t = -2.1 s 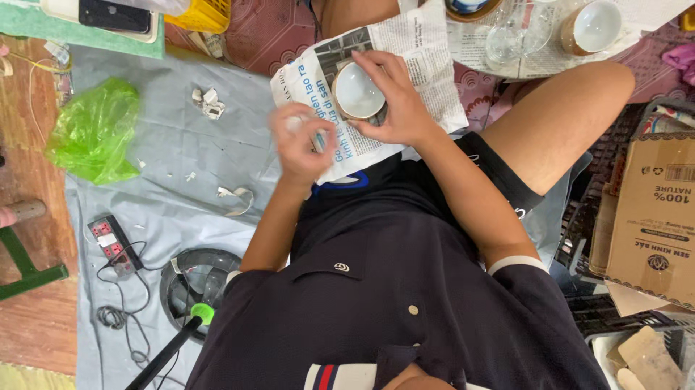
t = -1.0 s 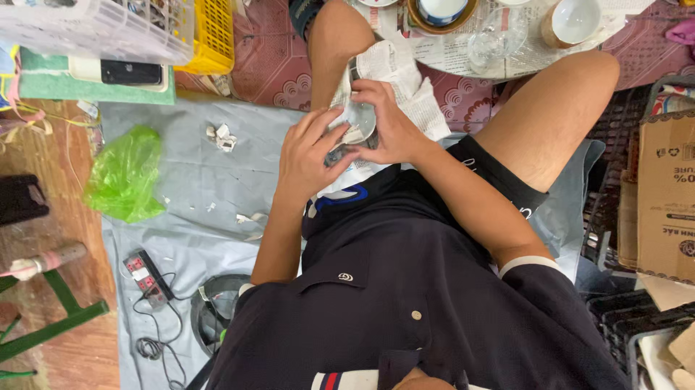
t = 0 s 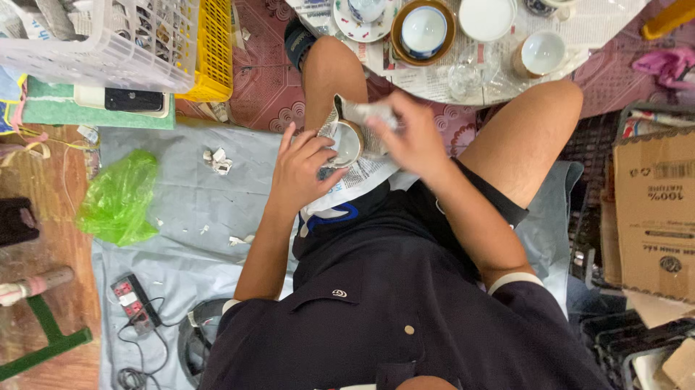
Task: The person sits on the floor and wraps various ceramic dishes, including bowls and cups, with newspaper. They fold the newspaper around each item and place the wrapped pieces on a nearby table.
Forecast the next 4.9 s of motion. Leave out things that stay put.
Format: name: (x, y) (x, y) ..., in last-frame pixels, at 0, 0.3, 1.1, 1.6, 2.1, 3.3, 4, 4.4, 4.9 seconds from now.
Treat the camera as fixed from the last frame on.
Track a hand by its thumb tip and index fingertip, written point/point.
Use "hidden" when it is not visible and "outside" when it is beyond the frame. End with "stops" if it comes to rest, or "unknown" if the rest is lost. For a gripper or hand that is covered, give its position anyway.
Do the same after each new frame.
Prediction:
newspaper sheet with large blue headline: (364, 154) (341, 166) (343, 184) (355, 181) (362, 182) (347, 186) (326, 172) (325, 166) (330, 153)
left hand: (345, 171)/(334, 156) (339, 184)/(336, 160) (346, 167)/(352, 132) (349, 159)/(349, 129) (350, 158)/(349, 129) (307, 160)/(313, 144) (319, 157)/(310, 162) (325, 158)/(315, 159) (340, 186)/(327, 165)
right hand: (371, 122)/(378, 113) (334, 170)/(337, 157) (373, 197)/(363, 171) (402, 174)/(403, 163) (412, 172)/(410, 159) (372, 184)/(351, 175) (348, 194)/(335, 184) (335, 197)/(329, 185) (333, 175)/(336, 163)

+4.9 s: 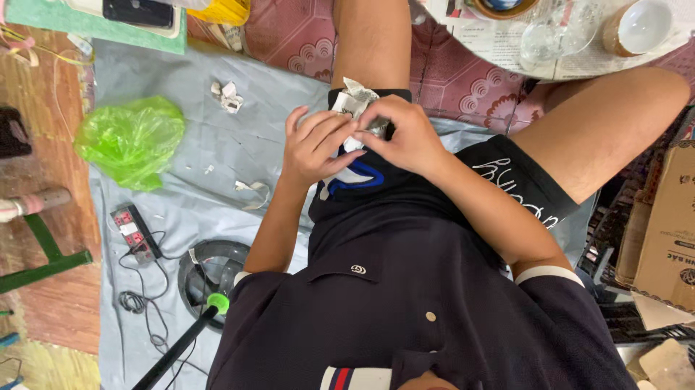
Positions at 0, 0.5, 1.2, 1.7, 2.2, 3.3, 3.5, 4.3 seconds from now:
newspaper sheet with large blue headline: (357, 110) (353, 102) (346, 95) (344, 93) (435, 76) outside outside outside
left hand: (363, 149)/(353, 125) (361, 136)/(351, 114) (353, 128)/(346, 117) (351, 129)/(344, 118) (430, 111)/(440, 71) outside (577, 2)/outside outside
right hand: (358, 137)/(363, 124) (361, 121)/(365, 109) (358, 140)/(352, 117) (357, 126)/(349, 112) (428, 116)/(437, 97) outside outside outside

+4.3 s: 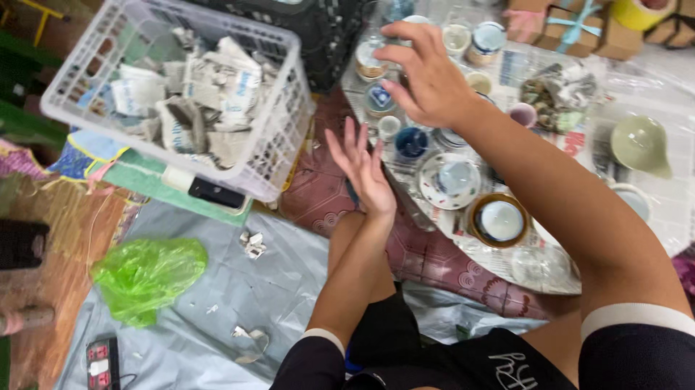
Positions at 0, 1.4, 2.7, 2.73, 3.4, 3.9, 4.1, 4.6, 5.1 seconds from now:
newspaper sheet with small blue label: hidden (272, 88) (527, 232) (524, 233) (537, 202) (544, 177) (526, 193) (417, 239) (379, 263)
left hand: (363, 152)/(328, 131) (373, 148)/(359, 130) (514, 246)/(528, 219) (519, 247)/(529, 220) (466, 176)/(467, 170) (477, 176)/(471, 158) (492, 201)/(493, 195) (341, 230)/(341, 224) (329, 268)/(329, 246)
right hand: (388, 85)/(381, 53) (306, 66)/(318, 52) (530, 243)/(536, 240) (531, 242)/(538, 240) (596, 244)/(618, 237) (567, 230)/(590, 218) (525, 238)/(541, 232) (463, 277)/(456, 261) (423, 293)/(414, 283)

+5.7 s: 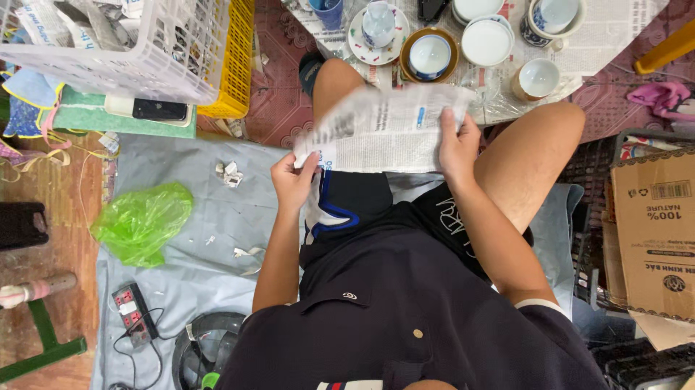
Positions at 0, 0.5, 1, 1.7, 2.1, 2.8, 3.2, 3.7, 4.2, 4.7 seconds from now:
newspaper sheet with small blue label: (386, 132) (335, 152) (354, 137) (364, 119) (365, 120) (364, 119) (363, 120) (355, 119) (340, 125) (347, 124)
blue and white ceramic bowl: (429, 55) (429, 55) (429, 55) (429, 55) (429, 55) (438, 68) (434, 67) (424, 47) (355, 119) (354, 129)
left hand: (315, 154)/(314, 150) (357, 164)/(342, 132) (385, 155)/(376, 112) (388, 141)/(386, 122) (387, 140)/(387, 124) (386, 139)/(386, 126) (384, 139)/(384, 126) (382, 144)/(385, 131) (373, 192)/(367, 170) (283, 142)/(253, 123)
right hand: (446, 110)/(439, 111) (399, 136)/(401, 135) (426, 98)/(427, 86) (434, 100)/(428, 92) (430, 102)/(426, 91) (423, 114)/(417, 91) (424, 100)/(419, 85) (415, 91)/(413, 81) (353, 162)/(350, 151) (358, 170)/(360, 163)

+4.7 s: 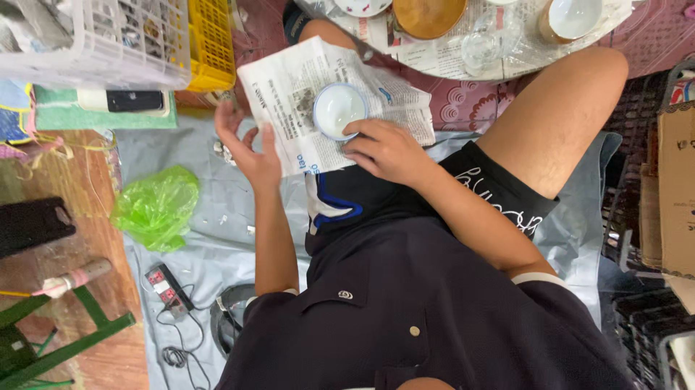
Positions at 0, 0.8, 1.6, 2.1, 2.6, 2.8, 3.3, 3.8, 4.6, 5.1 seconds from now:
newspaper sheet with small blue label: (331, 106) (381, 97) (370, 109) (338, 117) (333, 136) (339, 132) (340, 127) (340, 124) (345, 127) (338, 123)
blue and white ceramic bowl: (340, 112) (353, 108) (355, 114) hidden hidden hidden hidden hidden hidden hidden
left hand: (266, 131)/(231, 114) (350, 136)/(344, 121) (356, 135)/(335, 111) (338, 152)/(328, 130) (346, 110)/(336, 75) (340, 107)/(338, 92) (326, 100)/(322, 93) (329, 100)/(326, 95) (338, 99)/(339, 89) (335, 113)/(332, 88)
right hand: (350, 158)/(351, 150) (357, 155)/(355, 146) (406, 102)/(394, 104) (343, 167)/(339, 120) (336, 181)/(339, 118) (341, 175)/(343, 116) (373, 135)/(377, 109) (372, 127)/(371, 126) (371, 145)/(346, 127) (362, 140)/(339, 131)

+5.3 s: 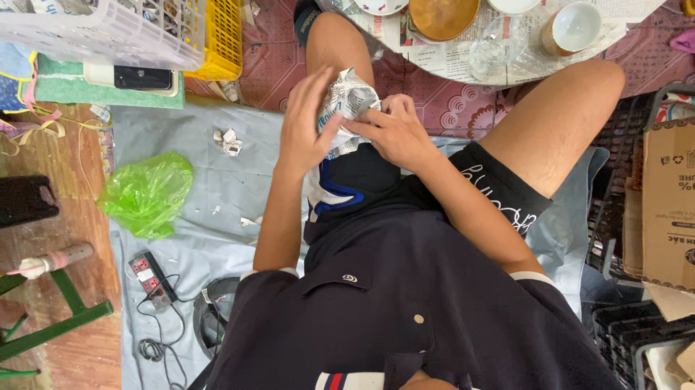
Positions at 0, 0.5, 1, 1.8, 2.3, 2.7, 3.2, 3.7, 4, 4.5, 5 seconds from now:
newspaper sheet with small blue label: (349, 108) (347, 109) (354, 86) (352, 92) (359, 111) (360, 111) (354, 110) (349, 116) (357, 115) outside outside
left hand: (337, 114)/(326, 77) (330, 154)/(319, 150) (372, 119)/(358, 126) (360, 141)/(355, 128) (359, 143)/(351, 141) (366, 144)/(365, 137) (357, 147)/(358, 137) (342, 146)/(347, 137) (348, 149)/(356, 137) outside outside
right hand: (370, 134)/(345, 125) (373, 131)/(345, 120) (366, 134)/(366, 126) (363, 137)/(391, 57) (359, 130)/(357, 84) (374, 108)/(371, 89) (363, 127)/(367, 99) (371, 141)/(354, 122) (389, 136)/(374, 132) outside outside

